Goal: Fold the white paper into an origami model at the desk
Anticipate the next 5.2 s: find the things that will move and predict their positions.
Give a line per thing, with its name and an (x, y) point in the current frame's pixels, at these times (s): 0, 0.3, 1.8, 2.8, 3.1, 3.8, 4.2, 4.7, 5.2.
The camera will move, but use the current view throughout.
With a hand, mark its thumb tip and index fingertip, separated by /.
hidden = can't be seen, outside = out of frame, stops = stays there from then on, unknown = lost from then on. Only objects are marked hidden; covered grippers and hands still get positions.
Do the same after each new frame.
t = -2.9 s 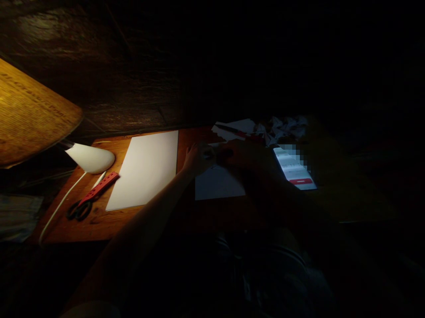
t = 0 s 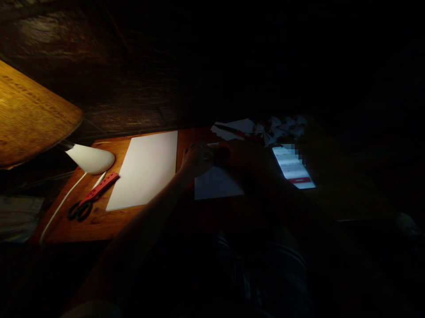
left hand: (210, 160)/(213, 160) (209, 159)/(213, 160) (210, 161)/(212, 160) (209, 159)/(213, 159) (209, 159)/(213, 159) (209, 159)/(214, 158) (210, 159)/(213, 162) (212, 160)/(213, 157) (216, 153)/(211, 150)
right hand: (220, 160)/(217, 155) (219, 159)/(217, 155) (218, 159)/(215, 153) (221, 161)/(216, 153) (219, 160)/(215, 152) (220, 159)/(217, 150) (220, 157)/(219, 151) (219, 159)/(219, 154) (215, 153)/(213, 153)

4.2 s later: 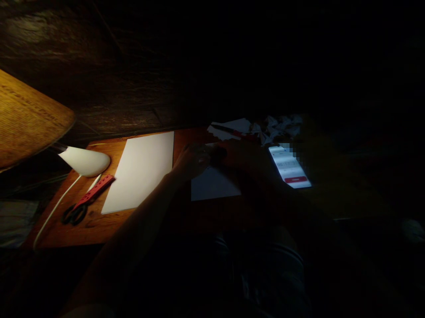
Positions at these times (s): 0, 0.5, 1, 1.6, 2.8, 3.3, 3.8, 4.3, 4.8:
small folded white paper: (208, 159) (209, 157) (206, 153) (209, 151) (213, 151) (212, 150) (214, 152) (209, 159) (208, 162)
left hand: (207, 160)/(210, 163) (209, 161)/(210, 157) (212, 154)/(208, 151) (208, 150)/(201, 156) unknown
right hand: (216, 158)/(215, 152) (215, 159)/(216, 154) (211, 153)/(210, 153) (206, 154)/(208, 153) (208, 154)/(212, 154) (211, 152)/(214, 152) (216, 157)/(213, 146) (217, 159)/(214, 154) (216, 164)/(214, 159)

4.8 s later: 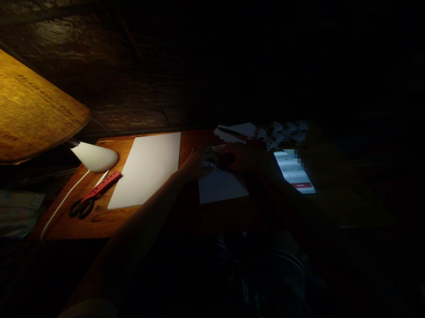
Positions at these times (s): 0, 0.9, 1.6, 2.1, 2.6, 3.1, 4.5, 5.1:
left hand: (211, 168)/(215, 165) (211, 162)/(212, 164) (214, 165)/(215, 165) (214, 160)/(214, 162) (215, 164)/(215, 164) (212, 163)/(214, 164) stops

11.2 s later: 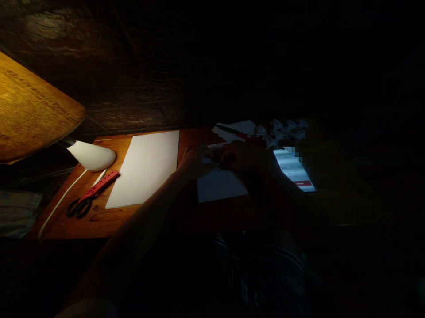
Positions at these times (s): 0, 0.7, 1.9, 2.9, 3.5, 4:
left hand: (214, 164)/(212, 159) (216, 167)/(215, 161) (219, 167)/(221, 167) stops
right hand: (223, 165)/(218, 165) (223, 163)/(220, 160) (225, 154)/(223, 157) stops

